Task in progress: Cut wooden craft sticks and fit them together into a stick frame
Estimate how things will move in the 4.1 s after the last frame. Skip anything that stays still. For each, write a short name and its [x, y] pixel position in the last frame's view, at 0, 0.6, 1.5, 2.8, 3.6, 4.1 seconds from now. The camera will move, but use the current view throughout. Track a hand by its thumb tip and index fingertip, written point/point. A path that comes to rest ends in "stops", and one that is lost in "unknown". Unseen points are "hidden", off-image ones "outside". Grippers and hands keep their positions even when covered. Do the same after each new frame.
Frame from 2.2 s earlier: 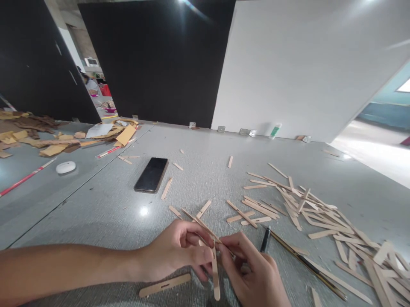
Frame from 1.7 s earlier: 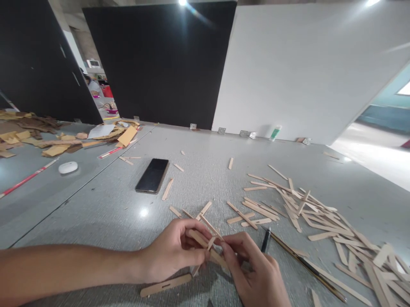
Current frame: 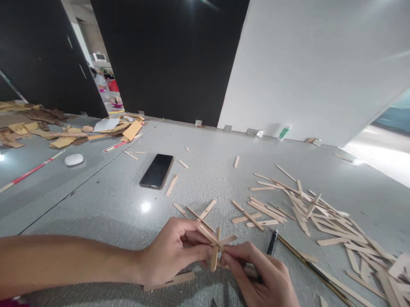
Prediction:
interlocked wooden craft stick frame: [217, 246] [216, 250] [217, 249] [217, 249] [220, 257] [220, 261]
left hand: [222, 252]/[226, 248] [221, 262]/[220, 256] [214, 248]/[217, 243] [212, 250]/[216, 252] outside/[221, 257] outside/[218, 262]
right hand: [226, 255]/[223, 257] [223, 263]/[219, 269] [225, 252]/[220, 249] [224, 252]/[219, 258] [229, 259]/[226, 267] [230, 264]/[224, 271]

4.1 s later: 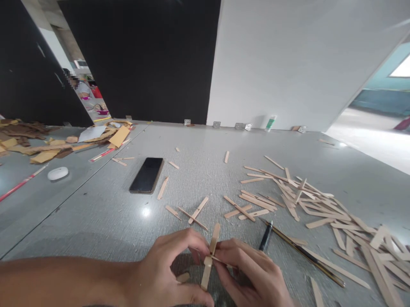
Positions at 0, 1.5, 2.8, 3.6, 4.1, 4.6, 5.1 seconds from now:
interlocked wooden craft stick frame: [210, 257] [208, 258] [209, 251] [209, 252] [206, 246] [209, 251] [208, 247]
left hand: outside/[208, 259] outside/[222, 236] outside/[218, 235] outside/[220, 235] outside/[212, 231] outside/[214, 240] outside/[209, 249]
right hand: [221, 259]/[214, 267] [219, 257]/[212, 262] [208, 257]/[207, 270] [211, 264]/[207, 275] [210, 256]/[206, 242] [213, 256]/[214, 259] [219, 249]/[213, 255]

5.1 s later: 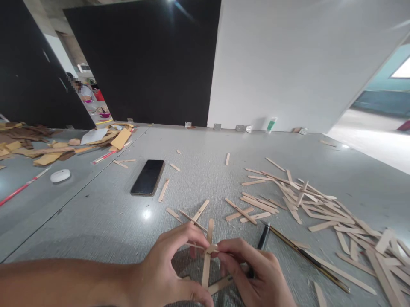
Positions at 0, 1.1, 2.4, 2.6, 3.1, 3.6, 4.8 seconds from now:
left hand: outside/[210, 252] [214, 302]/[199, 235] [208, 243]/[207, 264] [208, 245]/[206, 265] [210, 248]/[208, 268] [210, 249]/[204, 268] [212, 249]/[211, 270]
right hand: [221, 252]/[214, 259] [223, 261]/[218, 269] [222, 243]/[218, 243] [232, 233]/[221, 226] [221, 255]/[216, 272] [224, 261]/[218, 268] [224, 277]/[212, 269]

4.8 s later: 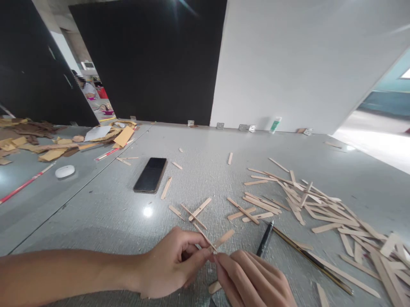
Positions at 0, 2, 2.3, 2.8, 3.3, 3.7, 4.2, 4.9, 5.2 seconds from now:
interlocked wooden craft stick frame: [213, 246] [212, 238] [212, 238] [213, 238] [211, 237] [208, 236] [208, 249] [211, 260] [209, 259]
left hand: [215, 247]/[212, 268] [211, 253]/[213, 244] [210, 250]/[209, 242] [211, 249]/[209, 242] [214, 248]/[207, 240] [218, 254]/[211, 237] [214, 259]/[209, 213] [213, 269]/[214, 265] [213, 265]/[214, 262]
right hand: [226, 275]/[215, 267] [233, 275]/[215, 260] [235, 264]/[215, 255] [234, 265]/[216, 255] [236, 280]/[216, 256] [228, 265]/[215, 265] [219, 244]/[216, 247] [218, 249]/[215, 262] [218, 247]/[216, 265]

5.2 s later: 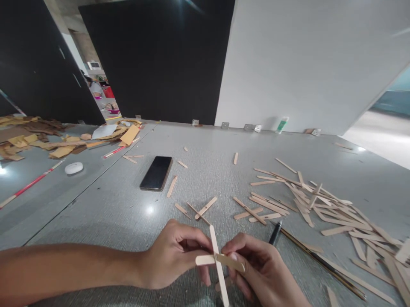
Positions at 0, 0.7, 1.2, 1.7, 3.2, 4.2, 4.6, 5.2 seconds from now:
interlocked wooden craft stick frame: [217, 258] [220, 252] [220, 245] stops
left hand: [222, 264]/[223, 261] [220, 256]/[218, 264] [217, 251]/[219, 246] [213, 253]/[221, 256] [211, 254]/[220, 240] [213, 254]/[214, 253] [215, 246]/[205, 259] [226, 254]/outside
right hand: [227, 246]/[224, 264] [230, 248]/[226, 247] [229, 237]/[227, 248] [226, 241]/[226, 253] [224, 251]/[216, 247] [219, 260]/[216, 242] [226, 253]/[224, 241] [241, 278]/[222, 261]

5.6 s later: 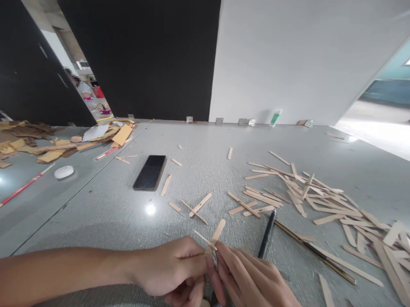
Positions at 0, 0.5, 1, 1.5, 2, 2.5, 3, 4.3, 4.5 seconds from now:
interlocked wooden craft stick frame: [213, 244] [214, 239] [217, 240] [215, 250] [213, 251] [214, 244] [214, 241] [213, 237] [213, 235]
left hand: [223, 252]/outside [223, 251]/outside [223, 257]/[218, 276] [219, 260]/[221, 237] [222, 255]/[221, 256] [213, 251]/[216, 245] [207, 251]/[206, 235] [209, 244]/[208, 252] [209, 239]/[209, 248]
right hand: [234, 290]/[211, 248] [226, 253]/[214, 247] [231, 240]/[222, 239] [229, 240]/[218, 240] [233, 245]/[223, 235] [220, 271]/[209, 269] [233, 267]/[222, 272] [228, 264]/[216, 258] [220, 254]/[212, 257]

